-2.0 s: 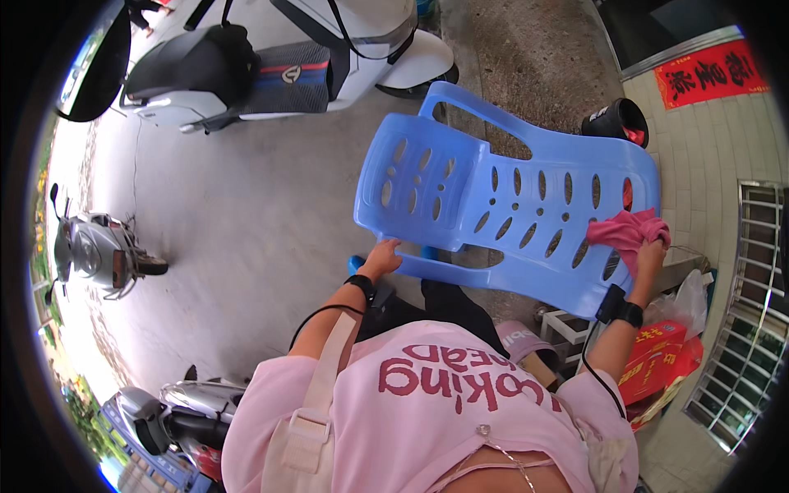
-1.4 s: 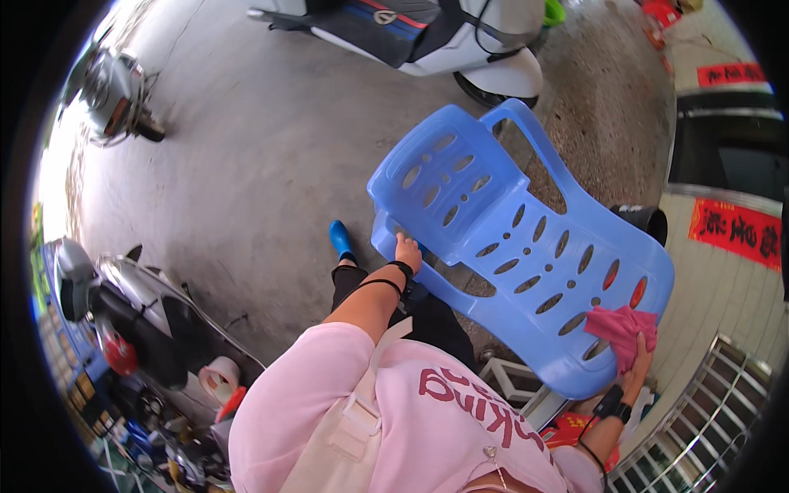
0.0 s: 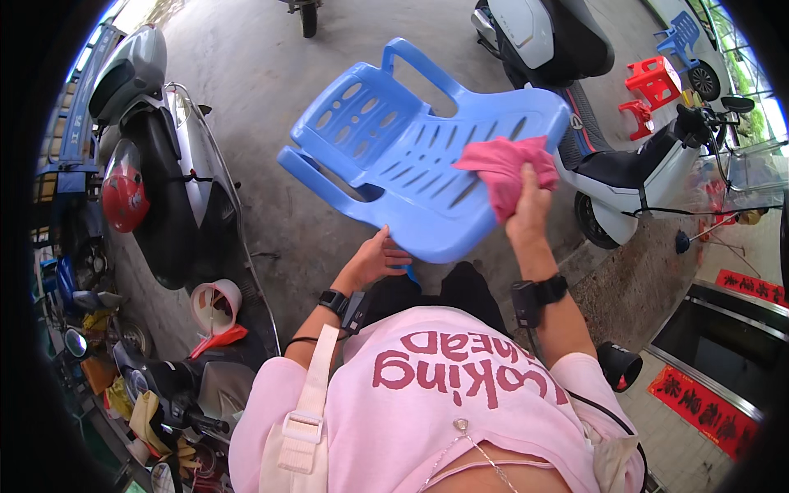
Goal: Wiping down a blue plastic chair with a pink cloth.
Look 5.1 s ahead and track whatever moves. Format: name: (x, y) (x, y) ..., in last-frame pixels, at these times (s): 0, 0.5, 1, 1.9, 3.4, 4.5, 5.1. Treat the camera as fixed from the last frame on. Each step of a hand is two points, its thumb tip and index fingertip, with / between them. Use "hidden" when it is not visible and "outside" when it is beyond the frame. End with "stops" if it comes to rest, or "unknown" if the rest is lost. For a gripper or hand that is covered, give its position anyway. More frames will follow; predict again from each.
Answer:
blue plastic chair: (419, 154) (356, 161) (367, 132) (343, 131) (343, 137) (353, 132) (367, 131)
pink cloth: (505, 169) (504, 138) (422, 140) (400, 173) (383, 186) (516, 122) (413, 141)
left hand: (390, 225)/(405, 233) (250, 232)/(265, 229) (296, 218)/(283, 207) (309, 219)/(300, 206) (309, 222)/(309, 210) (302, 221)/(305, 210) (297, 225)/(300, 216)
right hand: (510, 159)/(510, 151) (521, 113)/(515, 105) (439, 159)/(424, 150) (414, 214)/(399, 197) (429, 198)/(409, 198) (516, 108)/(503, 99) (434, 137)/(434, 132)

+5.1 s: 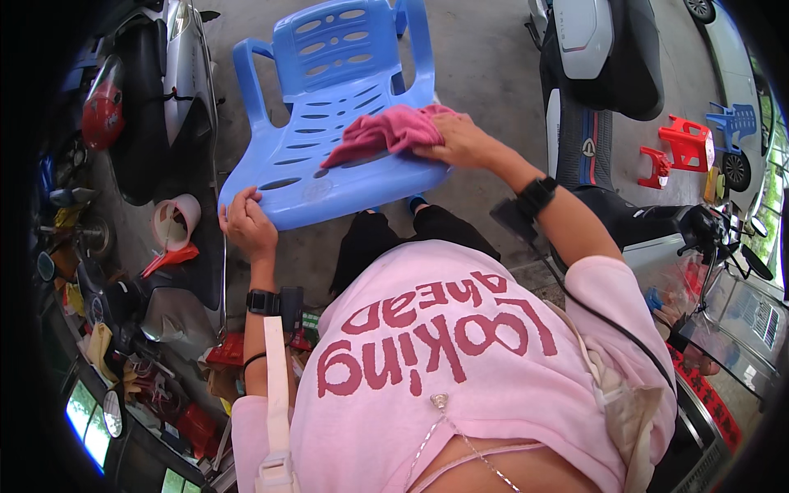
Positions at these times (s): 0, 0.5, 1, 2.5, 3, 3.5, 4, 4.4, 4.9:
blue plastic chair: (340, 115) (318, 122) (319, 113) (336, 103) stops
pink cloth: (394, 132) (363, 169) (271, 190) (309, 188) (316, 207) (323, 208) (330, 210) stops
smartphone in red case: hidden hidden hidden hidden hidden hidden hidden (327, 286) (426, 297)
left hand: (249, 193)/(255, 181) (247, 193)/(245, 179) (237, 202)/(263, 188) (268, 325)/(269, 321) (270, 315)/(271, 309) (289, 252)/(288, 235) (251, 297)/(254, 290) (296, 299)/(304, 283) (398, 300)/(435, 279)
right hand: (417, 137)/(423, 126) (417, 222)/(397, 194) (277, 218)/(268, 206) (337, 220)/(319, 204) (338, 241)/(342, 234) (363, 236)/(350, 211) (400, 261)/(399, 243) (399, 297)/(392, 275) (471, 293)/(449, 282)

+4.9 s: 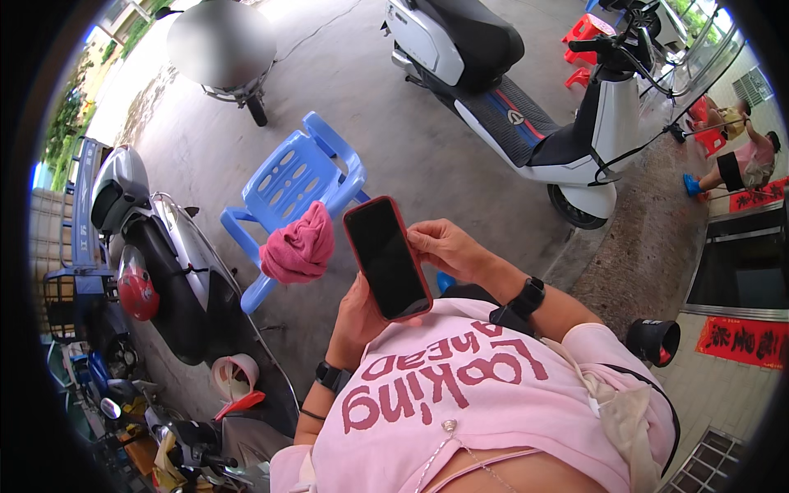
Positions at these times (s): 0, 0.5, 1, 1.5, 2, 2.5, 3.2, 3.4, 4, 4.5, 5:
pink cloth: (298, 244) (298, 244) (298, 244) (298, 244) (298, 244) (280, 254) (266, 245) (304, 259) (276, 235) (271, 229) (266, 235)
smartphone in red case: (387, 259) (381, 263) (373, 259) (372, 259) (367, 257) (322, 262) (266, 221) (278, 179) (309, 158) (331, 145) (331, 158)
left hand: (358, 266)/(393, 247) (348, 266)/(390, 252) (332, 261)/(391, 241) (333, 262)/(388, 244) (329, 259)/(384, 241) (284, 270)/(341, 243) (234, 231)/(280, 205) (250, 185)/(298, 163) unknown
right hand: (415, 230)/(397, 237) (412, 240)/(395, 245) (405, 234)/(388, 242) (403, 237)/(389, 246) (413, 233)/(406, 229) (328, 247)/(302, 222) (328, 248)/(304, 240) (321, 260)/(299, 251) (326, 261)/(307, 262) (324, 261)/(304, 259) (340, 252)/(313, 247)

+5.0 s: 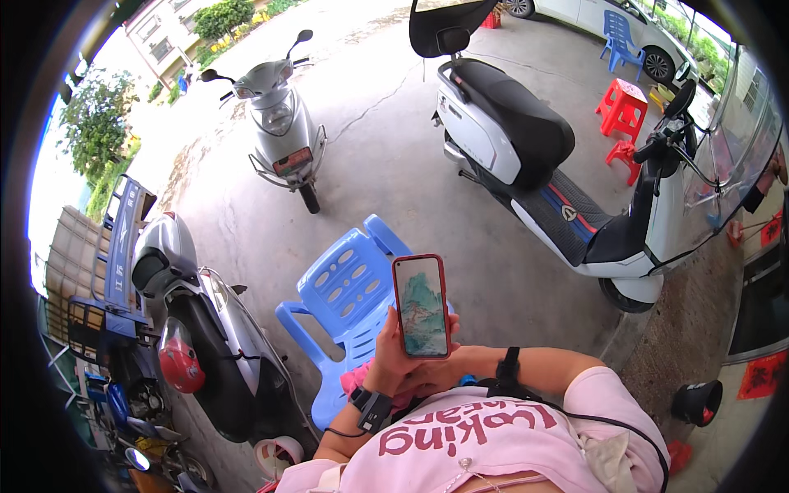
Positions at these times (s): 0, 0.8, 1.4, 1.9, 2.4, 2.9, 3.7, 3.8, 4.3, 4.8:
pink cloth: (357, 381) (363, 389) (363, 389) (363, 389) (363, 389) (363, 389) (363, 389) (363, 389) (364, 393) (372, 387)
smartphone in red case: (422, 307) (422, 335) (413, 374) (420, 382) (427, 383) (429, 388) (420, 404) (414, 408) (344, 455) (385, 461)
left hand: (387, 303)/(436, 297) (387, 330)/(437, 322) (378, 366)/(430, 362) (386, 372)/(437, 370) (392, 373)/(443, 373) (393, 378)/(444, 378) (382, 389)/(438, 393) (375, 391)/(434, 395) (329, 452)/(359, 441) (390, 478)/(384, 450)
right hand: (427, 389)/(401, 387) (462, 323)/(453, 320) (448, 364)/(440, 367) (453, 373)/(446, 377) (459, 375)/(454, 379) (460, 380)/(456, 384) (450, 400)/(446, 402) (444, 407)/(437, 405) (397, 404)/(373, 374) (404, 400)/(366, 377)

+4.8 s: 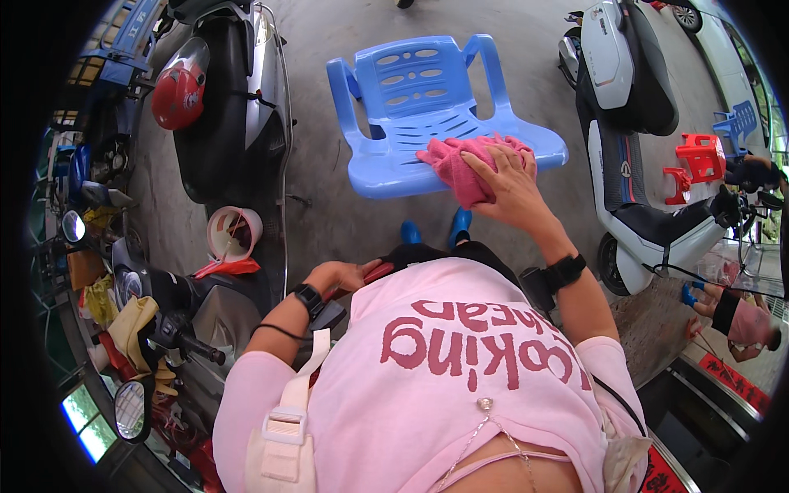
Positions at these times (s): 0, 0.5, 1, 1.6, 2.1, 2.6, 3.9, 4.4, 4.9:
blue plastic chair: (425, 126) (425, 126) (425, 126) (436, 132) (437, 130) (435, 134) (437, 144) (438, 146) (446, 136)
pink cloth: (471, 166) (474, 164) (475, 160) (491, 157) (494, 136) (484, 127) (498, 125) (443, 135) (470, 158)
left hand: (378, 293)/(377, 256) (378, 264)/(376, 263) (356, 156)/(349, 135) (401, 158)/(390, 147) (397, 177)/(389, 169) (380, 217)/(347, 226) (474, 215)/(448, 242) (478, 213)/(453, 239) (474, 198)/(450, 228)
right hand: (476, 203)/(464, 153) (475, 200)/(466, 153) (471, 195)/(463, 154) (524, 163)/(503, 147) (508, 138)/(495, 133) (500, 126)/(485, 118) (496, 137)/(480, 133) (464, 130)/(447, 129) (505, 161)/(481, 164)

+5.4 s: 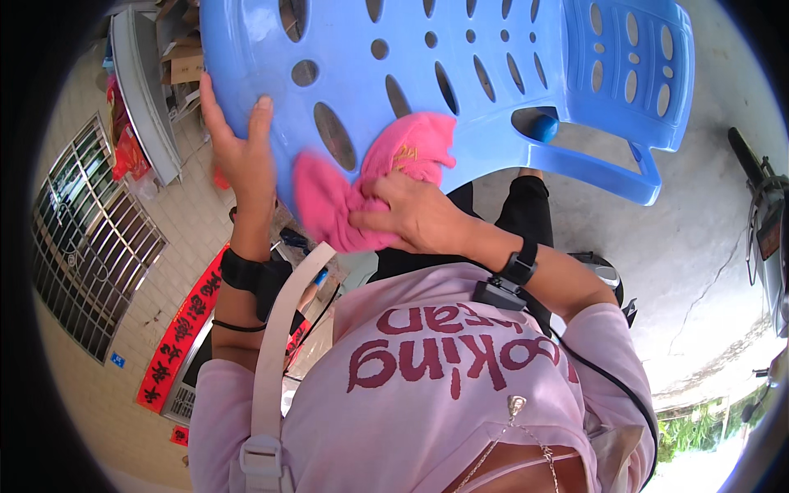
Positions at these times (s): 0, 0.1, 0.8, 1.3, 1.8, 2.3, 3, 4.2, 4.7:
blue plastic chair: (475, 49) (473, 49) (480, 58) (484, 70) (493, 74) (484, 86) (488, 100) (493, 74) (485, 69)
pink cloth: (370, 185) (390, 170) (408, 142) (456, 157) (515, 126) (414, 192) (484, 158) (462, 118) (410, 127)
left hand: (261, 93)/(207, 73) (262, 90)/(207, 70) (272, 88)/(212, 67) (268, 88)/(208, 71) (272, 79)/(210, 63) (271, 83)/(213, 62) (283, 74)/(225, 46) (261, 74)/(243, 45) (260, 77)/(249, 48)
right hand: (391, 228)/(360, 205) (409, 222)/(382, 201) (407, 193)/(402, 164) (423, 202)/(431, 168) (485, 146)/(492, 129) (428, 234)/(422, 216) (472, 173)/(479, 157) (436, 122)/(450, 107) (383, 153)/(393, 136)

